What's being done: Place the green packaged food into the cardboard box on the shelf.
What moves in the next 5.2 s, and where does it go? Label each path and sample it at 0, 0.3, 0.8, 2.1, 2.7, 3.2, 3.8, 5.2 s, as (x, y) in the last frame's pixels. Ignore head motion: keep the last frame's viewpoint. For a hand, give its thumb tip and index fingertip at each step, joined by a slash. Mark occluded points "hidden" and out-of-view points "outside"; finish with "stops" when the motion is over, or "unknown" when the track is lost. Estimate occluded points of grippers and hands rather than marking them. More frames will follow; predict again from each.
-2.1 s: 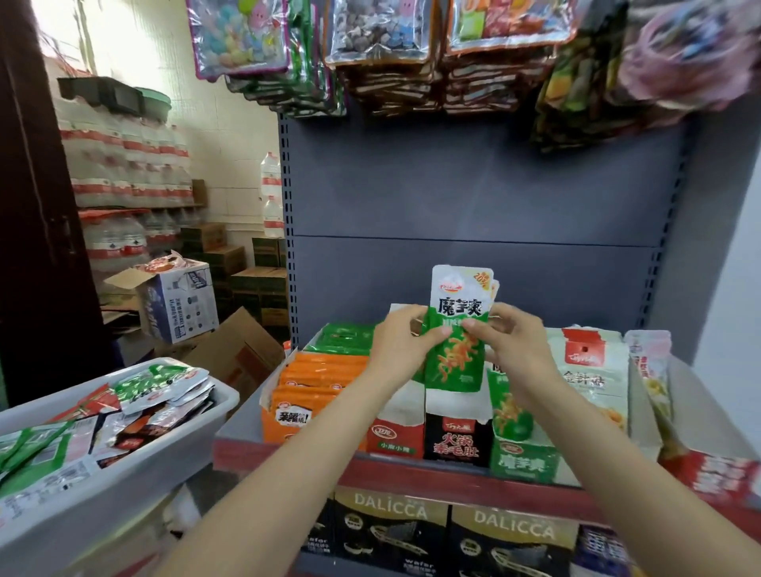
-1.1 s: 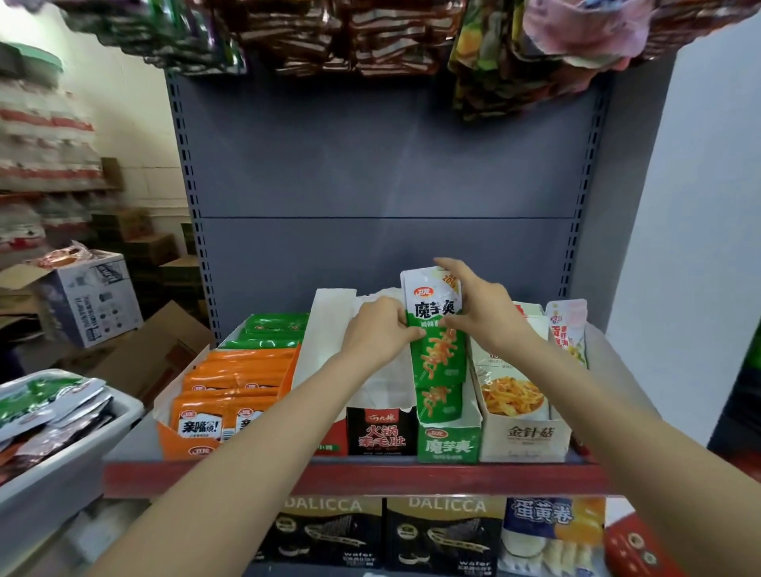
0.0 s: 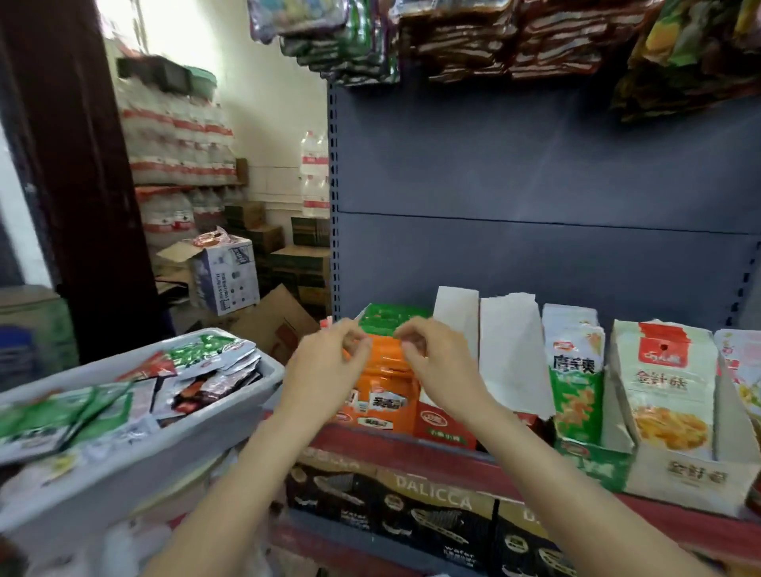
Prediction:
green and white snack packets: (207, 352) (207, 352) (180, 359) (164, 347) (355, 336) (577, 329) (602, 330) (607, 403)
left hand: (368, 336)/(369, 340) (184, 359)/(188, 355) (174, 396)/(159, 370) (177, 360)/(171, 355) (362, 312)/(354, 331) (554, 309)/(535, 298) (562, 321)/(541, 320) (453, 349)/(457, 338)
right hand: (403, 340)/(390, 334) (250, 352)/(247, 339) (190, 383)/(201, 364) (197, 325)/(196, 339) (380, 309)/(381, 293) (578, 309)/(576, 296) (585, 343)/(588, 307) (474, 339)/(462, 330)

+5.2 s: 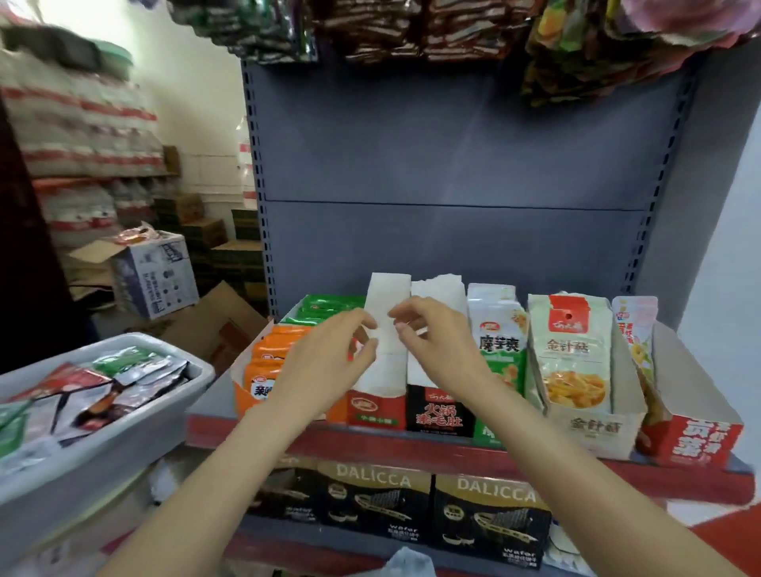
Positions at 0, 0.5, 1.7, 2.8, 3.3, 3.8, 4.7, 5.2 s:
green and white snack packets: (131, 363) (131, 363) (97, 371) (419, 317) (503, 309) (498, 355) (491, 364) (491, 364)
left hand: (377, 334)/(380, 323) (33, 406)/(26, 390) (81, 396)/(51, 331) (428, 303)/(409, 289) (507, 297)/(498, 288) (480, 325)/(473, 318) (196, 348)/(198, 349) (5, 448)/outside
right hand: (397, 322)/(386, 314) (122, 368)/(121, 344) (110, 357)/(103, 359) (438, 282)/(447, 293) (503, 295)/(513, 269) (495, 346)/(507, 283) (218, 354)/(210, 348) (44, 433)/(52, 383)

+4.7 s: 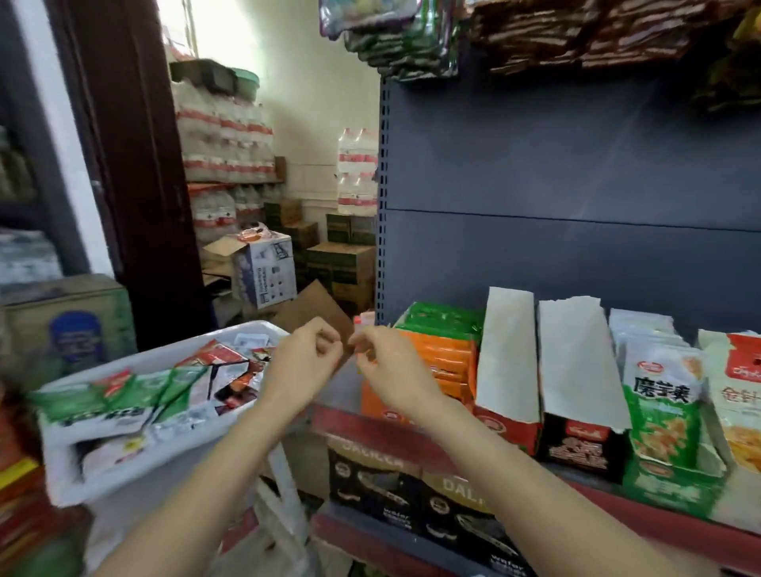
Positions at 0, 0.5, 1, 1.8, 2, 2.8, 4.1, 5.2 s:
green and white snack packets: (143, 399) (143, 399) (170, 384) (306, 318) (408, 314) (700, 347) (673, 426) (673, 426)
green and white snack packets: (69, 413) (69, 413) (69, 413) (69, 413) (69, 413) (69, 413) (69, 413) (127, 412)
left hand: (336, 342)/(338, 344) (178, 405)/(149, 387) (161, 377)/(175, 367) (299, 312)/(304, 307) (396, 300)/(387, 317) (661, 341)/(658, 338) (320, 341)/(322, 344) (96, 413)/(105, 397)
right hand: (357, 352)/(348, 344) (206, 398)/(211, 356) (213, 385)/(216, 336) (321, 340)/(326, 330) (415, 335)/(421, 319) (676, 368)/(715, 318) (352, 352)/(342, 336) (180, 403)/(194, 380)

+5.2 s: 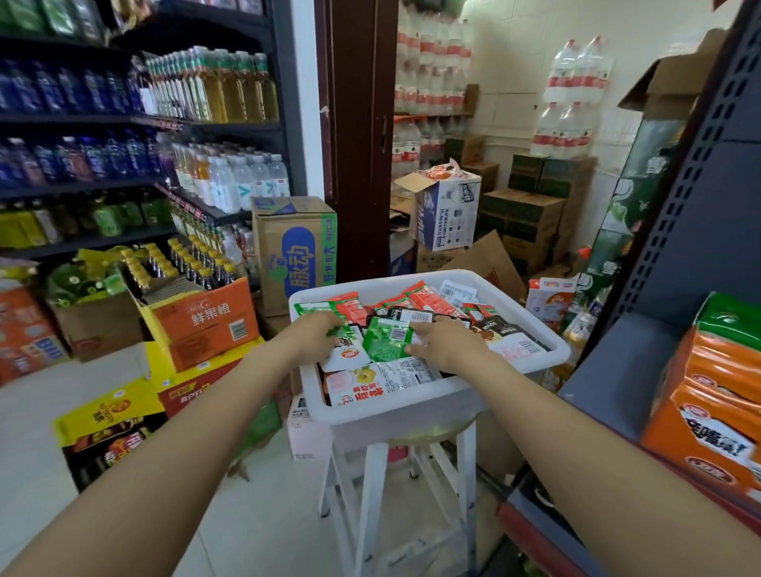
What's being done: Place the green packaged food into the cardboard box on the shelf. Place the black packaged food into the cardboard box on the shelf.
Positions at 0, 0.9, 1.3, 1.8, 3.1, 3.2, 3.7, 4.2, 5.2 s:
green and white snack packets: (357, 339) (366, 322) (416, 304) (449, 314) hidden hidden hidden hidden hidden
left hand: (336, 334)/(341, 320) (367, 358)/(354, 332) (371, 295)/(381, 285) (405, 283)/(432, 267) unknown
right hand: (403, 346)/(412, 323) (406, 321)/(406, 313) (437, 303)/(435, 295) (469, 279)/(510, 239) unknown

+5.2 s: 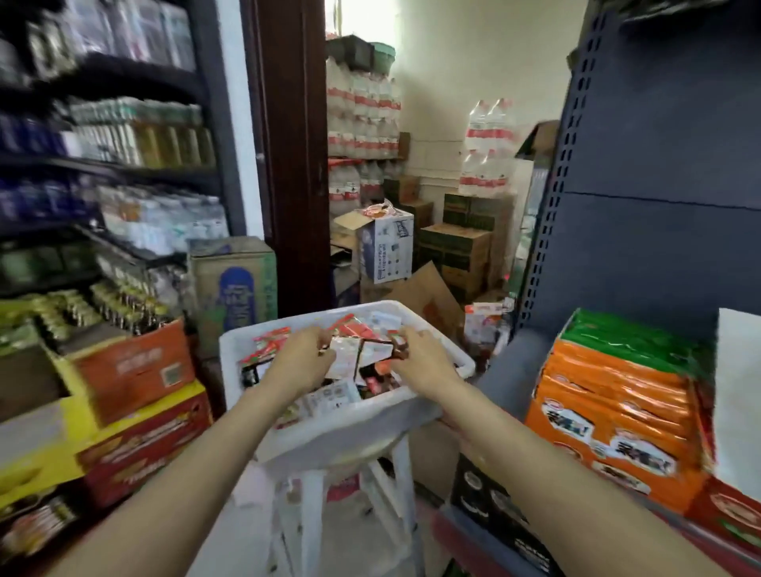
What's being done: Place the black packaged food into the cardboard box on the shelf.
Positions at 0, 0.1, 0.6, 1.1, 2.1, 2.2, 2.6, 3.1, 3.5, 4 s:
black snack packets: (371, 357) (371, 357) (350, 355) (367, 334) (451, 316) (477, 321) (639, 352) outside outside outside
left hand: (328, 352)/(328, 358) (326, 361)/(324, 356) (332, 374)/(320, 345) (339, 355)/(331, 357) (448, 399)/(450, 325) (439, 379)/(466, 326) (583, 304)/(588, 301) outside outside outside
right hand: (389, 360)/(394, 336) (371, 364)/(382, 330) (371, 352)/(371, 349) (399, 315)/(400, 309) (470, 318)/(469, 304) (500, 319)/(501, 305) (669, 308)/(626, 336) outside outside outside

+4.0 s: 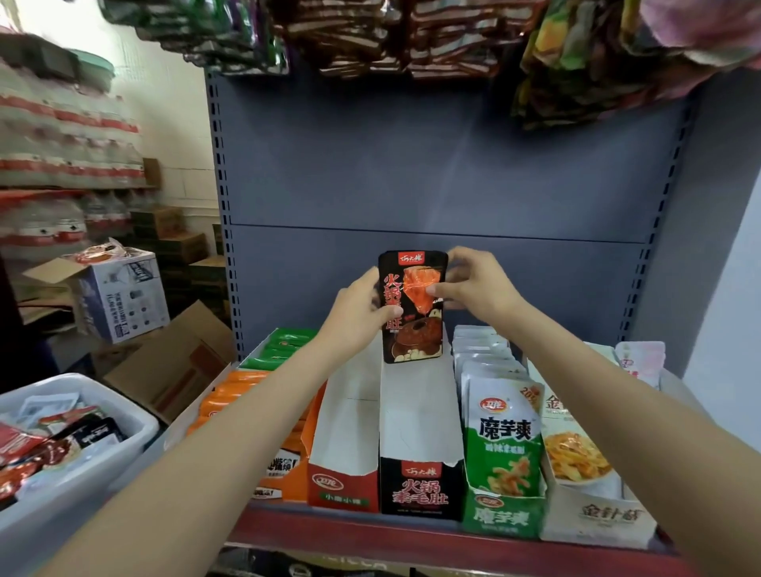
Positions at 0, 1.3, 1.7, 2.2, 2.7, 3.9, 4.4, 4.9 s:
black snack packets: (413, 306) (416, 374) stops
black snack packets: (59, 450) (59, 450) (59, 450) (59, 450) (29, 482) outside (98, 385) (273, 353)
left hand: (403, 303)/(399, 274) (403, 338)/(400, 315) (362, 316)/(368, 310) outside outside outside (27, 384)/outside (236, 349)/(245, 319)
right hand: (425, 289)/(432, 273) (431, 323)/(423, 321) (395, 309)/(392, 308) (53, 435)/(56, 405) (33, 468)/(29, 438) outside/(1, 416) (87, 361)/(96, 364) (258, 333)/(244, 339)

